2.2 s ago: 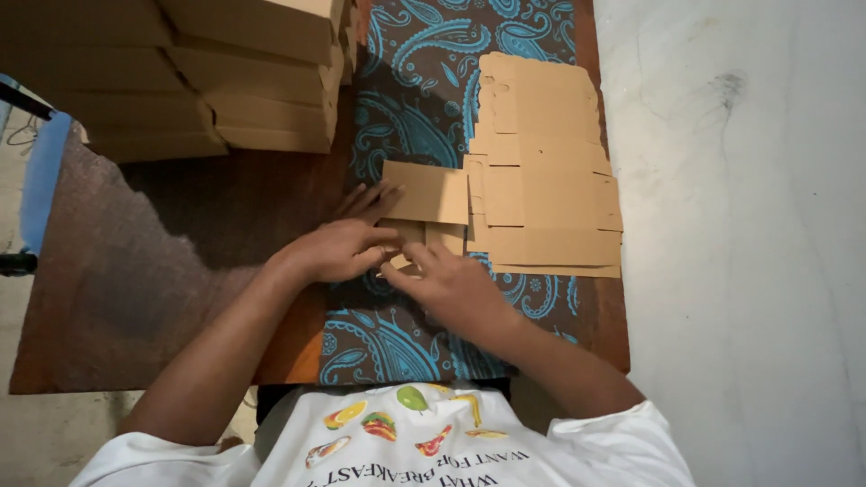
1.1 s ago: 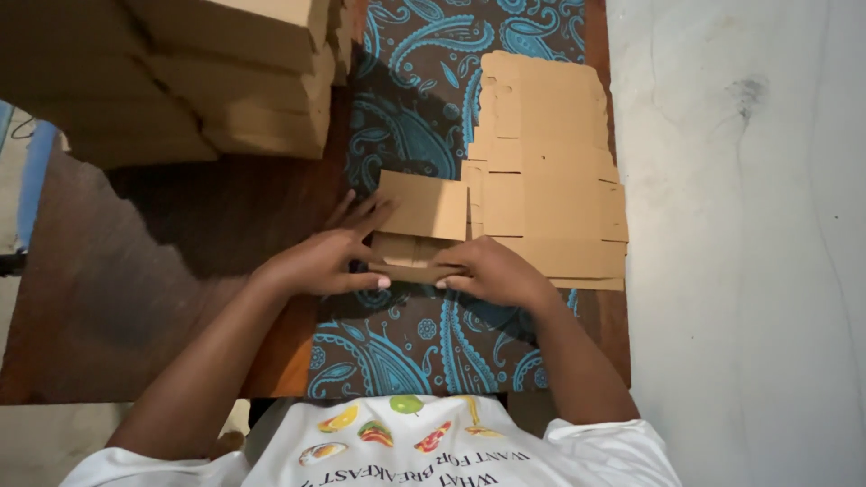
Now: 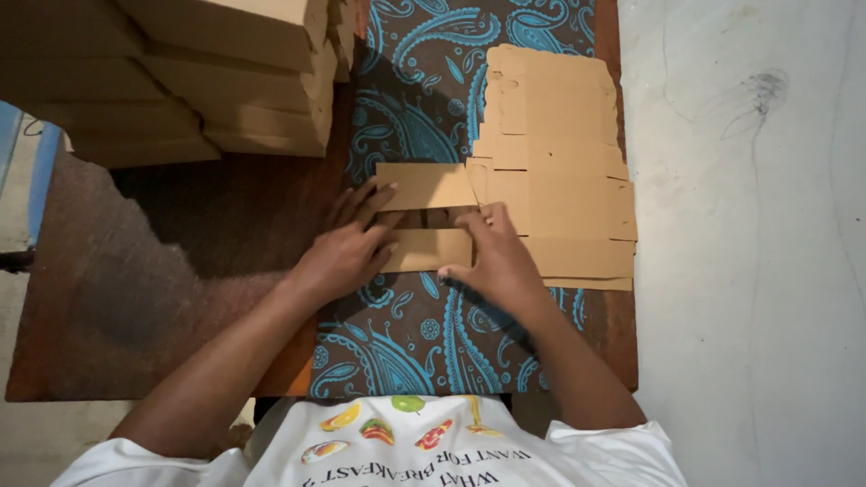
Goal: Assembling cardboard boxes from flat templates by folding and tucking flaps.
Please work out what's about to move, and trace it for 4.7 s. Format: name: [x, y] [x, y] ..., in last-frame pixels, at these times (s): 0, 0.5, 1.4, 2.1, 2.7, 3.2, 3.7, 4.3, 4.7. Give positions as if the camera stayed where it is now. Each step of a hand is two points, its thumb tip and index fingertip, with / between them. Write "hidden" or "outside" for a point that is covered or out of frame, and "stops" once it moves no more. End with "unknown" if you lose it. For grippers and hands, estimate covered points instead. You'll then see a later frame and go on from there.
brown cardboard box template: [425, 218] [427, 221] [428, 222] [425, 222] [424, 217] [423, 216] [422, 218] [430, 199] [428, 194]
left hand: [396, 250]/[400, 222] [401, 268]/[399, 214] [405, 261]/[399, 239] [408, 252]/[396, 243] [419, 234]/[420, 181] [417, 236]/[420, 181] [413, 225]/[415, 177] [400, 137]/[404, 124] [400, 122]/[407, 124]
right hand: [447, 277]/[459, 224] [460, 271]/[458, 260] [449, 261]/[455, 240] [419, 252]/[431, 193] [423, 247]/[424, 190] [421, 238]/[424, 184] [424, 237]/[436, 176] [431, 293]/[426, 267] [428, 279]/[420, 257]

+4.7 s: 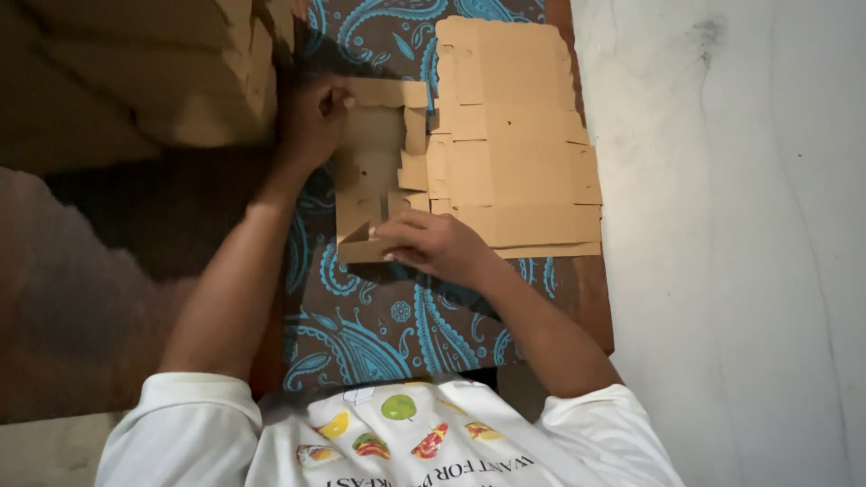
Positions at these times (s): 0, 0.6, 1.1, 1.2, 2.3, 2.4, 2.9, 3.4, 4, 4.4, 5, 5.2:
brown cardboard box template: [382, 169] [381, 170] [380, 158] [380, 152] [375, 149] [376, 148] [377, 240] [385, 215] [395, 207] stops
left hand: [347, 97]/[354, 99] [348, 100]/[354, 93] [346, 114]/[361, 91] [351, 108]/[361, 94] [332, 102]/[353, 90] [333, 102]/[355, 90] [350, 103]/[354, 87] [356, 111]/[358, 105] [391, 92]/[401, 83] [405, 104]/[406, 90] [419, 109]/[419, 108] [419, 115]/[421, 107]
right hand: [388, 255]/[376, 232] [380, 262]/[359, 238] [372, 238]/[347, 237] [378, 224]/[344, 230] [352, 135]/[359, 119] [352, 135]/[356, 119] [396, 252]/[380, 256] [421, 161]/[429, 152] [431, 120]/[417, 99] [424, 105]/[423, 100] stops

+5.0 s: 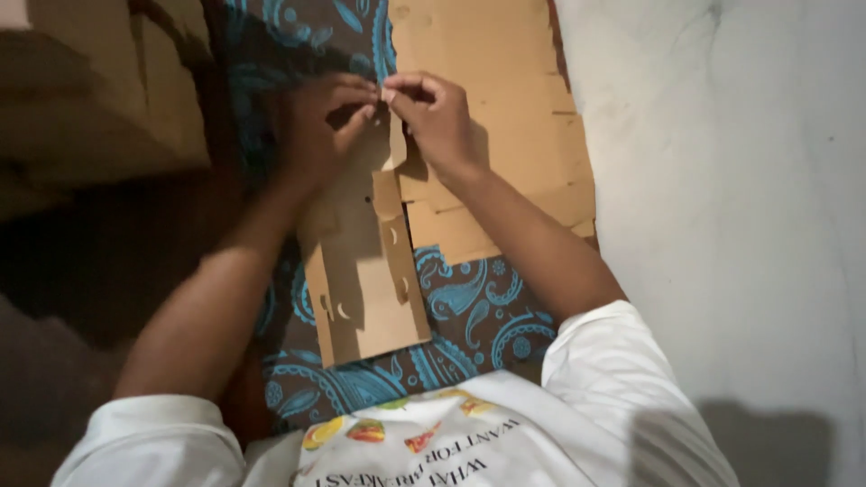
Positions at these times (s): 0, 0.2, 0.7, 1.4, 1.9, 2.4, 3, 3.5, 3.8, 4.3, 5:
brown cardboard box template: [363, 219] [359, 221] [356, 222] [351, 222] [341, 228] [340, 228] [357, 226] [359, 233] [361, 233] [356, 239] [355, 238]
left hand: [376, 102]/[375, 99] [377, 108]/[378, 98] [368, 110]/[371, 101] [299, 149]/[277, 130] [269, 144]/[260, 137] [253, 127]/[245, 155] [251, 135]/[255, 124] [276, 122]/[270, 105] [267, 123]/[265, 118] [269, 121]/[263, 124] [271, 120]/[253, 106]
right hand: [385, 93]/[383, 87] [385, 94]/[379, 88] [380, 98]/[384, 96] [374, 107]/[374, 105] [323, 134]/[283, 101] [257, 101]/[248, 105] [320, 109]/[305, 116] [278, 140]/[268, 124] [276, 143]/[277, 117] [276, 148]/[272, 137] [283, 141]/[280, 132]

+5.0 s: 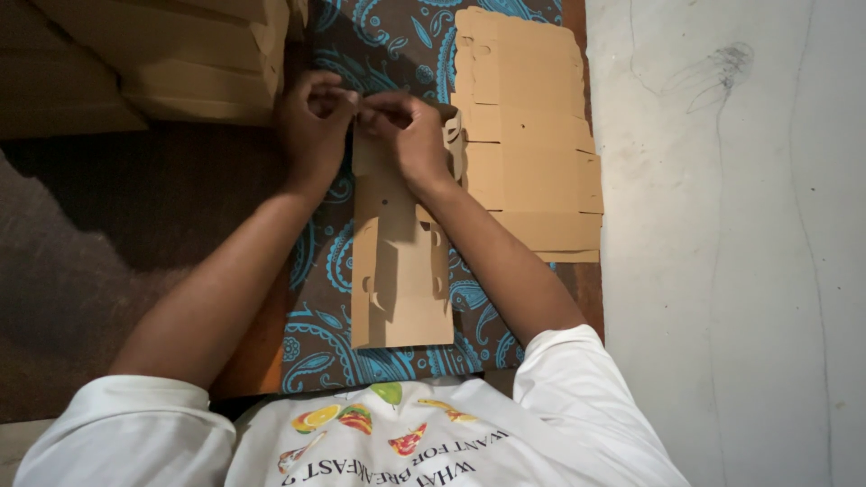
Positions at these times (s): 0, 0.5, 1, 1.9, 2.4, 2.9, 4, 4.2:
brown cardboard box template: [401, 216] [406, 213] [415, 213] [417, 193] [415, 194] [414, 196] [421, 205] [420, 209]
left hand: [351, 99]/[341, 83] [347, 112]/[357, 92] [445, 180]/[449, 169] [467, 226]/[474, 189] [463, 243]/[466, 197] [459, 239]/[463, 193] [388, 219]/[361, 194] [382, 224]/[357, 216]
right hand: [365, 114]/[363, 108] [387, 111]/[369, 90] [453, 226]/[460, 198] [473, 196]/[475, 179] [468, 195]/[483, 180] [473, 196]/[479, 178] [447, 208]/[435, 185] [388, 222]/[376, 207]

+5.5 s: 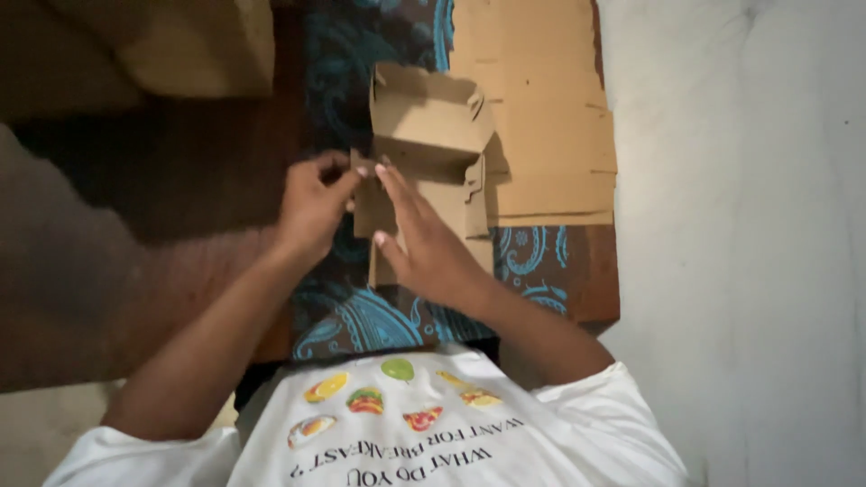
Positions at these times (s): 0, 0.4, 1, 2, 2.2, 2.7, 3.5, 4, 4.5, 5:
brown cardboard box template: [426, 176] [430, 176] [429, 173] [426, 174] [423, 174] [418, 188] [397, 155] [397, 143] [394, 137] [392, 138]
left hand: [366, 165]/[362, 161] [371, 170]/[373, 172] [362, 161]/[362, 163] [367, 165]/[367, 168] [373, 169]/[372, 176] [410, 207]/[401, 201] [459, 237]/[458, 228] [439, 213]/[453, 198] [434, 209]/[453, 192] [432, 207]/[452, 193]
right hand: [381, 237]/[380, 166] [375, 226]/[380, 160] [383, 221]/[389, 164] [376, 234]/[376, 170] [373, 241]/[375, 182] [471, 229]/[462, 181] [466, 196]/[454, 185] [452, 197]/[447, 175] stops

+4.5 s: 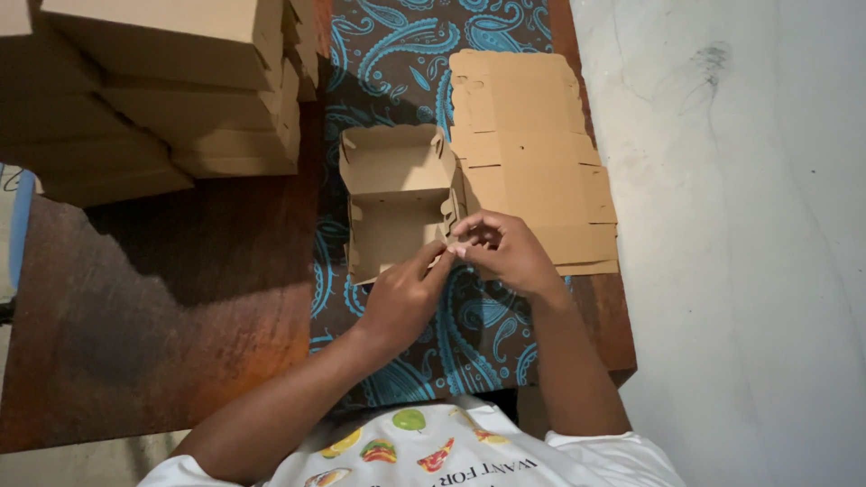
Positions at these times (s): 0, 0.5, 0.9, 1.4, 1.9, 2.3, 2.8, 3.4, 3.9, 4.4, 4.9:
brown cardboard box template: [401, 203] [398, 203] [397, 202] [396, 204] [387, 199] [392, 200] [388, 197] [383, 198] [385, 201] [387, 195] [395, 193]

